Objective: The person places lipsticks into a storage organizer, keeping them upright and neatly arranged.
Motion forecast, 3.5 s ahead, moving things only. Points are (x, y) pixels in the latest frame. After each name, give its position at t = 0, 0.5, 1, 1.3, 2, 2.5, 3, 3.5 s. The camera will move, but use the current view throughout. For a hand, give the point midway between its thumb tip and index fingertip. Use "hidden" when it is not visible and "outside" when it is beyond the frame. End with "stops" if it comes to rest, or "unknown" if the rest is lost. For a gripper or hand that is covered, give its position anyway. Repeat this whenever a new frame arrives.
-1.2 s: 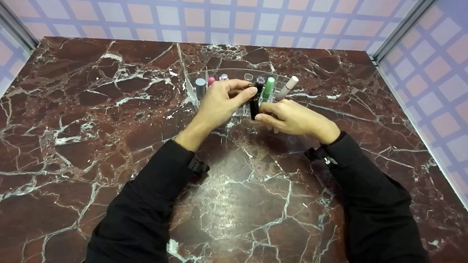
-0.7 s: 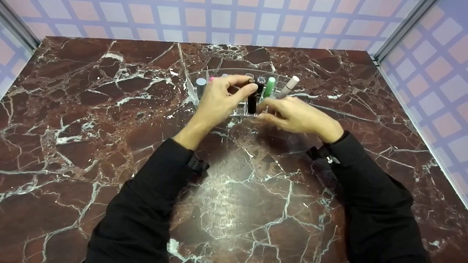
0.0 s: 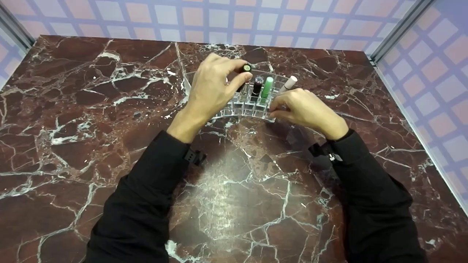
black lipstick with a round green label on its end: (243, 77) (236, 80) (235, 82) (234, 84) (233, 85) (232, 85) (235, 85) hidden
left hand: (244, 69) (236, 70) (235, 72) (233, 74) stops

